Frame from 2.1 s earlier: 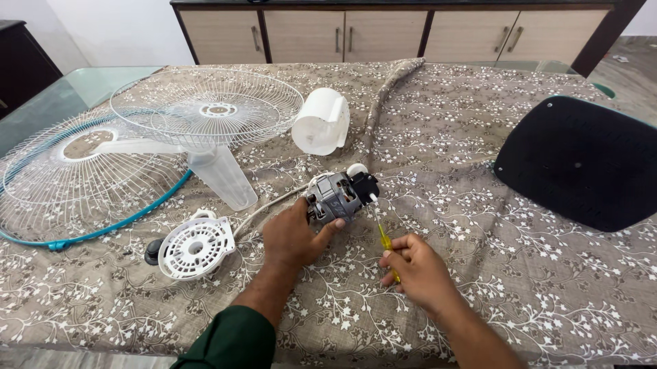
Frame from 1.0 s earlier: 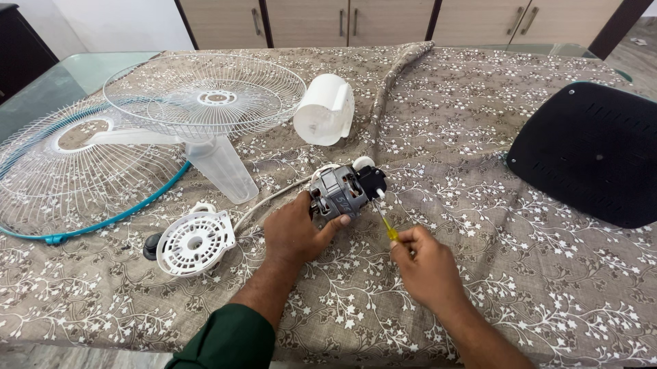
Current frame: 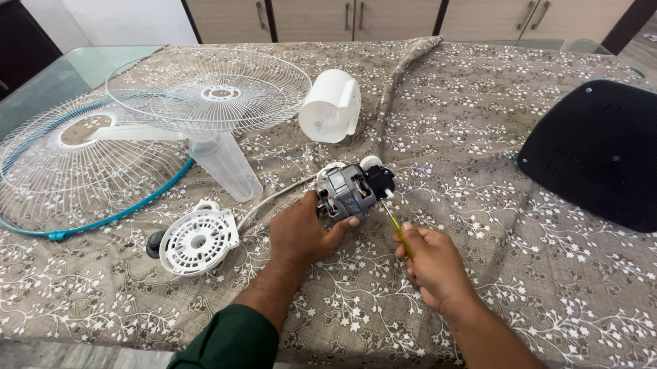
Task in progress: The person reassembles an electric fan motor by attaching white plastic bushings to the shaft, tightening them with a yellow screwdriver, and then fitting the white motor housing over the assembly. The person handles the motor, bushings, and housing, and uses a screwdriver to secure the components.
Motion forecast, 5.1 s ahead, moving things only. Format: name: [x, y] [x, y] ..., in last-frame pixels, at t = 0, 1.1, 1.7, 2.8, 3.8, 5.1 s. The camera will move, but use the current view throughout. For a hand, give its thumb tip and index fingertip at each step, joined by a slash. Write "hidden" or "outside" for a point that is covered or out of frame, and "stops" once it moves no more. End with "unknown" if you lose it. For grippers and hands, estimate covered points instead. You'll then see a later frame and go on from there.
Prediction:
left hand: [358, 226]/[314, 210] [359, 228]/[314, 212] [359, 227]/[314, 214] [359, 227]/[315, 213] [361, 229]/[315, 196] [359, 231]/[312, 198]

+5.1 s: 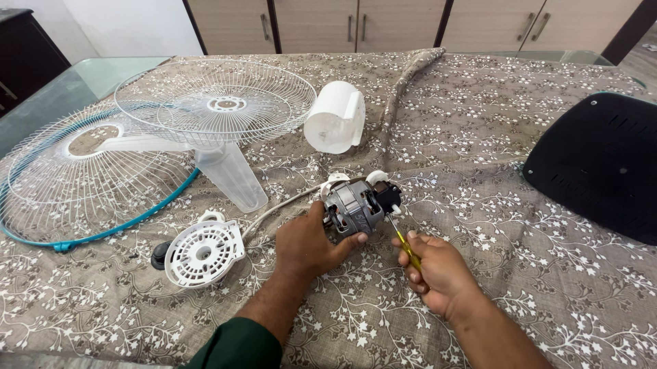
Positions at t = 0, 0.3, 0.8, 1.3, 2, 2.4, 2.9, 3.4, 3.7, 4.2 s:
yellow screwdriver: [408, 249] [404, 248] [408, 249] [405, 240] [407, 239] [410, 246] [412, 249] [408, 256] [409, 236] [407, 243]
right hand: [411, 236]/[397, 247] [398, 239]/[398, 246] [407, 235]/[398, 243] [399, 243]/[398, 234] [405, 242]/[402, 244] [411, 229]/[405, 239] [412, 235]/[404, 241] [402, 238]/[397, 244] [405, 236]/[408, 235] [408, 230]/[395, 240]

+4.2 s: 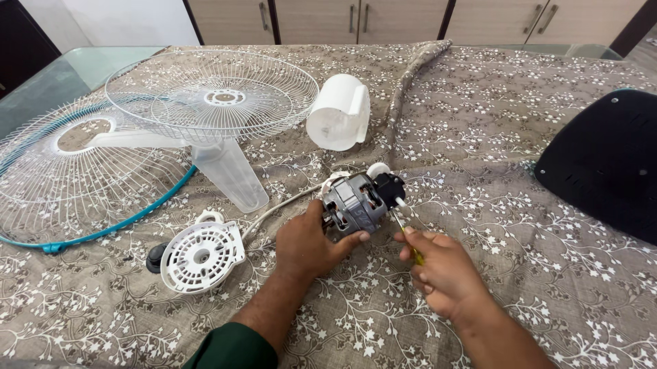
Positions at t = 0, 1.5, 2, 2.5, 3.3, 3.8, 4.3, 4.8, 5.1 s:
grey fan motor with white bracket and cord: [359, 203] [363, 212] [366, 214] [365, 214] [367, 214] [366, 215] [368, 212] [426, 186] [462, 174]
yellow screwdriver: [413, 247] [423, 255] [430, 232] [431, 224] [482, 228] [498, 242] stops
left hand: [368, 241]/[321, 223] [372, 248]/[326, 205] [373, 252]/[328, 207] [372, 253]/[327, 210] [372, 256]/[328, 207] [338, 222]/[330, 235] [348, 243]/[345, 243] [314, 204]/[298, 193] [301, 198]/[295, 199]
right hand: [413, 233]/[399, 243] [422, 239]/[415, 243] [423, 233]/[424, 225] [426, 227]/[427, 225] [467, 232]/[481, 227] [353, 258]/[400, 185] [363, 247]/[378, 182] [416, 196]/[421, 164] [503, 164]/[442, 157]

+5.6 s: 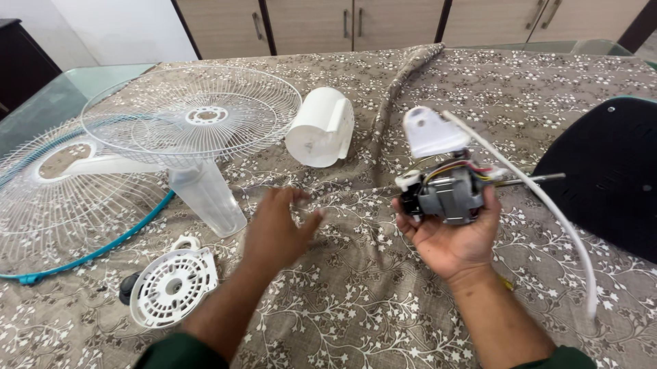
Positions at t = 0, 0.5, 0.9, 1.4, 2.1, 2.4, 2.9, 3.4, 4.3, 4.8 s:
grey fan motor with white bracket and cord: [448, 195] [437, 200] [423, 204] [408, 227] [408, 232] [408, 232] [410, 236] [411, 230] [422, 208] [392, 218]
white plastic motor housing: [320, 127] [330, 128] [322, 161] [335, 197] [328, 200] [324, 190] [316, 205] [292, 192] [282, 191] [282, 191]
left hand: [320, 213]/[305, 200] [307, 168]/[301, 131] [308, 175]/[293, 139] [309, 237]/[312, 193] [302, 218]/[295, 182] [289, 211]/[287, 184] [261, 202]/[305, 199] [251, 206]/[298, 185] [363, 249]/[361, 230] [327, 231]/[348, 207]
right hand: [494, 185]/[428, 171] [474, 193]/[425, 178] [451, 202]/[419, 189] [405, 254]/[412, 188] [403, 258]/[406, 188] [408, 259]/[404, 190] [449, 198]/[373, 203] [442, 196]/[376, 208] [397, 220]/[458, 186] [378, 266]/[439, 193]

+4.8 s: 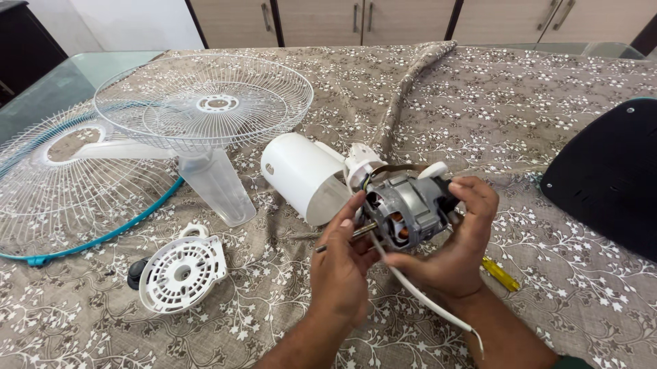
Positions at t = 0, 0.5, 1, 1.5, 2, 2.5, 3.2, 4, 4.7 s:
grey fan motor with white bracket and cord: [408, 210] [411, 270] [404, 268] [400, 277] [427, 215] [414, 212] [401, 224] [366, 228] [389, 212]
left hand: [341, 223]/[362, 199] [339, 218]/[367, 209] [349, 196]/[379, 198] [342, 187]/[362, 181] [371, 319]/[359, 287] [383, 253]/[354, 224] [373, 236]/[361, 222] [383, 247]/[352, 215] [378, 201]/[344, 185]
right hand: [394, 258]/[458, 186] [442, 188]/[401, 194] [473, 233]/[389, 221] [434, 281]/[382, 230] [401, 224]/[422, 188] [391, 229]/[425, 188] [417, 208]/[404, 206] [451, 198]/[437, 188] [414, 245]/[402, 217]

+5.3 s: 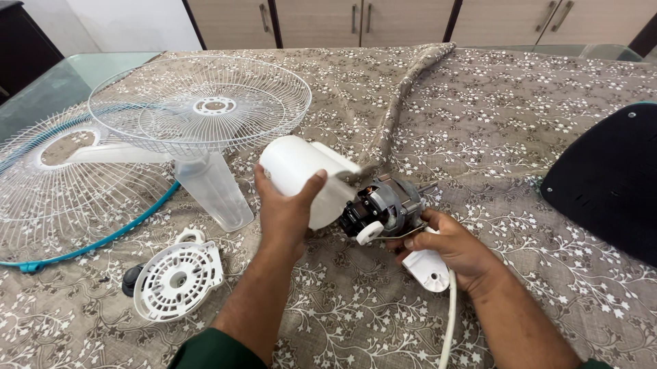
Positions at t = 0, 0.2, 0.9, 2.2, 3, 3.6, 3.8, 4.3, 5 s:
grey fan motor with white bracket and cord: [388, 208] [387, 205] [375, 210] [362, 224] [376, 205] [370, 216] [367, 215] [354, 227] [360, 229]
left hand: [324, 177]/[256, 166] [322, 193]/[253, 180] [327, 208]/[260, 179] [294, 198]/[271, 163] [298, 202]/[274, 174] [300, 207]/[289, 170] [302, 201]/[289, 170] [317, 199]/[256, 187] [336, 211]/[246, 163]
right hand: [410, 243]/[406, 216] [407, 241]/[411, 210] [392, 253]/[397, 208] [386, 259]/[397, 223] [391, 245]/[408, 218] [374, 256]/[399, 218] [367, 252]/[392, 221] [342, 270]/[394, 208] [345, 258]/[376, 204]

